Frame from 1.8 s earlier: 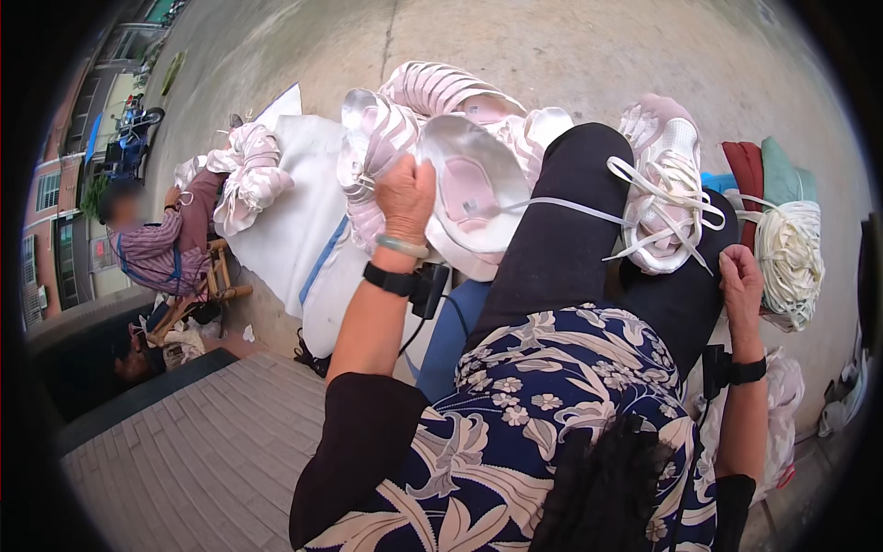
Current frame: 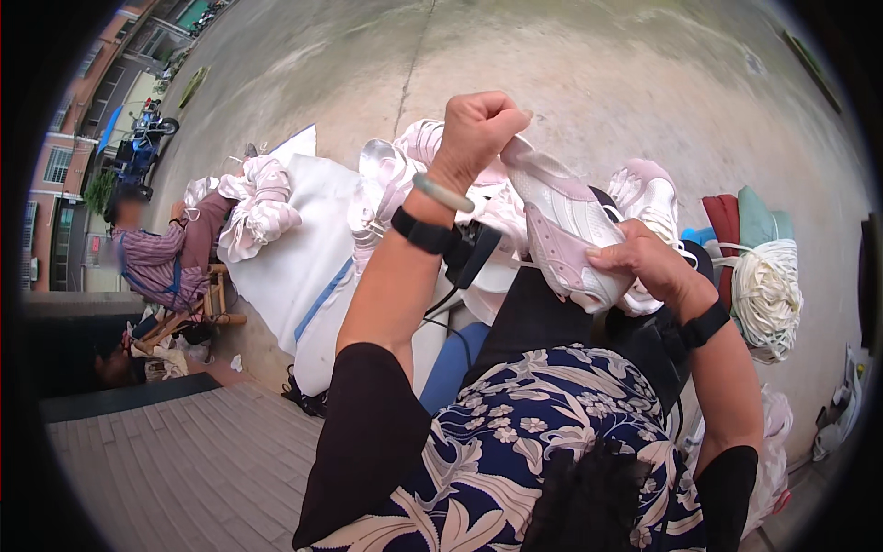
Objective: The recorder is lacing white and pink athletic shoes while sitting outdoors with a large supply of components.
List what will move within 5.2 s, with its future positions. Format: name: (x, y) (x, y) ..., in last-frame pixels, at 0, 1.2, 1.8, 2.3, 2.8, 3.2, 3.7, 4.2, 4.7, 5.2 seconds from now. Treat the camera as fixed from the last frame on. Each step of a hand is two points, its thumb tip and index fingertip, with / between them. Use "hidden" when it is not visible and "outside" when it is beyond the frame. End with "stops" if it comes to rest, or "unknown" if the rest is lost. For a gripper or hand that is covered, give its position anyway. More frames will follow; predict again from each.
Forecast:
laced pink and white shoe upper: (646, 214) (611, 183) (666, 208) (650, 203) (651, 199) (689, 230) hidden hidden hidden hidden
pink and white mesh shoe upper: (568, 232) (592, 237) (616, 232) (681, 248) (650, 262) (605, 258) (634, 253) (637, 248) (630, 234) (633, 239)
white-lined shoe upper with pink tongue: (494, 269) (460, 263) (478, 238) (557, 242) (506, 236) (470, 227) stops
left hand: (526, 115)/(523, 130) (502, 292)/(499, 287) (486, 185)/(473, 200) (537, 269)/(497, 282) (613, 290)/(579, 282) (567, 279)/(560, 290) (615, 269)/(588, 277) (621, 259)/(597, 268) (623, 229)/(598, 247) (626, 244)/(600, 260)
right hand: (588, 256)/(578, 252) (632, 252)/(615, 219) (656, 257)/(635, 230) (729, 291)/(699, 258) (702, 295)/(667, 270) (643, 301)/(628, 267) (675, 280)/(669, 271) (680, 279)/(682, 274) (660, 235)/(659, 238) (656, 242)/(659, 241)

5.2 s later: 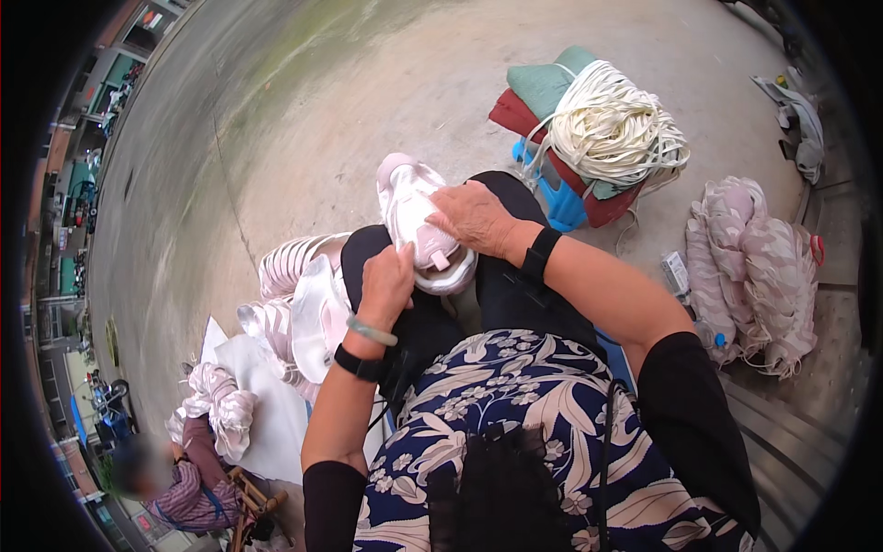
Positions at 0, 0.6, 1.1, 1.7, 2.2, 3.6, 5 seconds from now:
white flat shoelace: hidden hidden (505, 132) (530, 151) (446, 170) (414, 192) (413, 202)
left hand: (409, 246)/(409, 272) (396, 264)/(388, 265) (443, 227)/(427, 184) (355, 275)/(358, 277) (442, 200)/(448, 197) (406, 204)/(395, 204) (408, 207)/(399, 205)
right hand: (433, 217)/(441, 210) (563, 118)/(561, 118) (448, 196)/(443, 188) (603, 89)/(609, 101) (472, 156)/(467, 146) (432, 181)/(436, 184) (426, 197)/(426, 194)

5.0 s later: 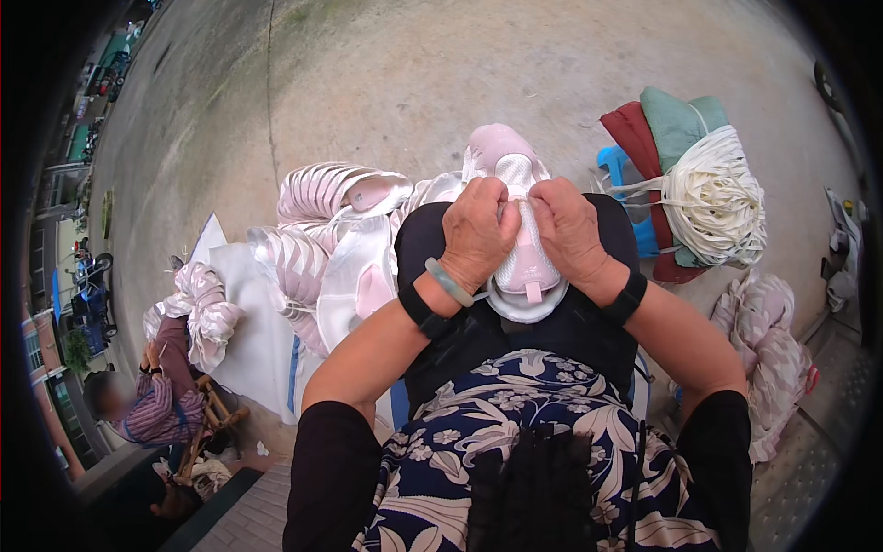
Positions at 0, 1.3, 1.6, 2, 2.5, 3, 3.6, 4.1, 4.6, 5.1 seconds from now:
white flat shoelace: (519, 200) (520, 205) (521, 206) (519, 205) (515, 205) (510, 203) (512, 203) (516, 208) (517, 204) (526, 236)
left hand: (510, 203)/(502, 198) (502, 217)/(501, 208) (500, 217)/(502, 205) (499, 218)/(502, 204) (500, 218)/(501, 206) (503, 207)/(500, 201) (422, 197)/(417, 202) (446, 233)/(453, 212) (291, 193)/(297, 190) (151, 212)/(149, 204)
right hand: (536, 201)/(537, 198) (537, 204)/(540, 203) (542, 211)/(543, 204) (536, 203)/(537, 198) (531, 205)/(533, 204) (516, 203)/(519, 201) (551, 211)/(552, 207) (573, 208)/(580, 207) (625, 201)/(636, 200) (822, 199)/(825, 181)

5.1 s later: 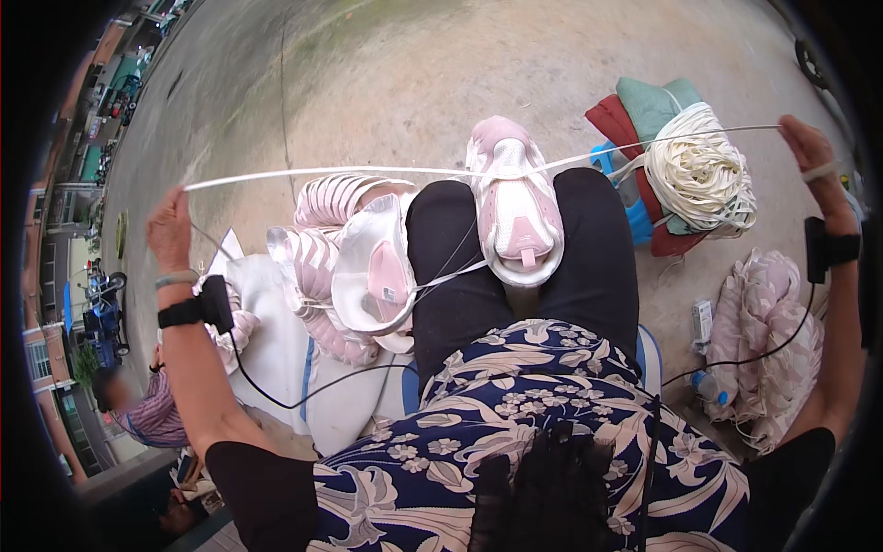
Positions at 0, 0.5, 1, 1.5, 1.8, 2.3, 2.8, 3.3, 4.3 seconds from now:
left hand: (182, 192)/(181, 187) (94, 191)/(93, 182) (146, 193)/(151, 197) (502, 221)/(504, 214) (511, 210)/(514, 199) (510, 212)/(514, 200) (497, 196)/(494, 193) (465, 181)/(468, 188) (480, 177)/(478, 186)

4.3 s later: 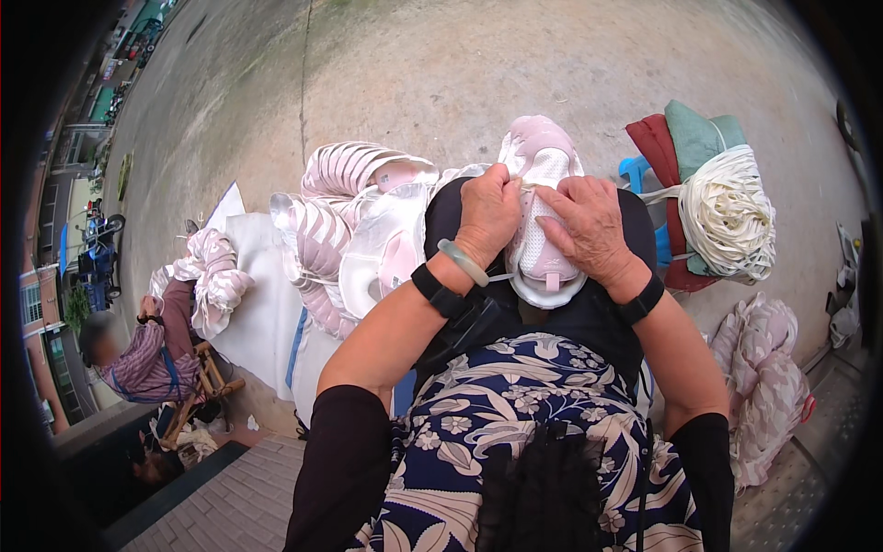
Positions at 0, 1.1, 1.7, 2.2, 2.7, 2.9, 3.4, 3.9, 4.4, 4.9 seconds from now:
white flat shoelace: (530, 185) (535, 183) (539, 179) (530, 185) (524, 178) (522, 182) (520, 188) (518, 192) (563, 218) (577, 224)
left hand: (514, 181)/(509, 190) (530, 184)/(524, 187) (539, 188)/(530, 185) (535, 205)/(521, 177) (524, 208)/(519, 193) (518, 204)/(513, 191) (514, 205)/(509, 201) (511, 200)/(517, 195) (506, 206)/(497, 177) (520, 189)/(509, 156)
right hand: (546, 222)/(543, 193) (549, 221)/(545, 193) (552, 218)/(549, 187) (549, 219)/(546, 187) (543, 221)/(540, 193) (537, 213)/(538, 188) (531, 205)/(536, 182) (533, 203)/(534, 201) (653, 308)/(658, 318) (663, 293)/(673, 290)

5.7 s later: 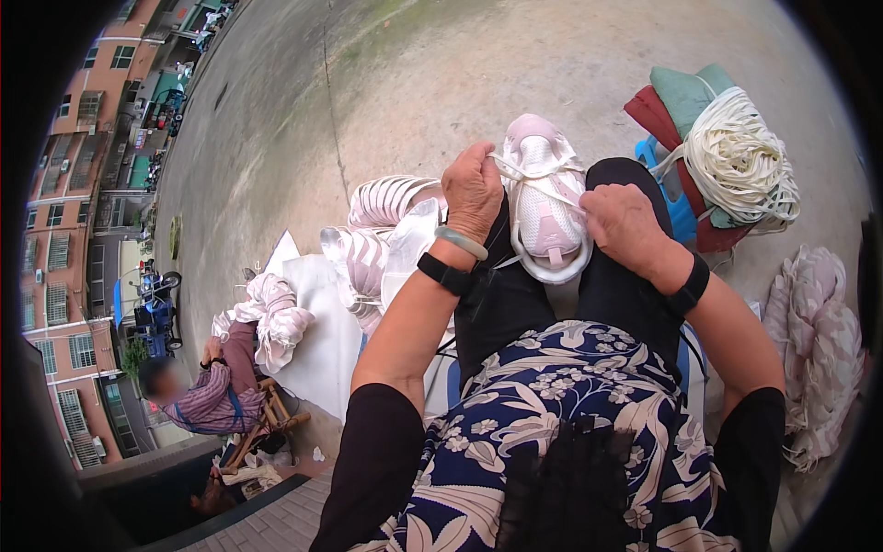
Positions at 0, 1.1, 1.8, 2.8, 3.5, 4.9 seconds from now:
pink and white mesh shoe upper: (545, 199) (543, 198) (547, 198) (563, 198) stops
white flat shoelace: (538, 182) (551, 179) (557, 179) (526, 199) (506, 195) (527, 198)
left hand: (486, 156)/(491, 142) (542, 172)/(510, 132) (553, 184)/(522, 141) (405, 278)/(400, 286) (232, 323)/(238, 286) (273, 354)/(281, 361)
right hand: (591, 217)/(591, 215) (554, 206)/(559, 153) (576, 189)/(570, 179) (593, 201)/(594, 173) (579, 168)/(575, 158) (562, 136)/(569, 151)

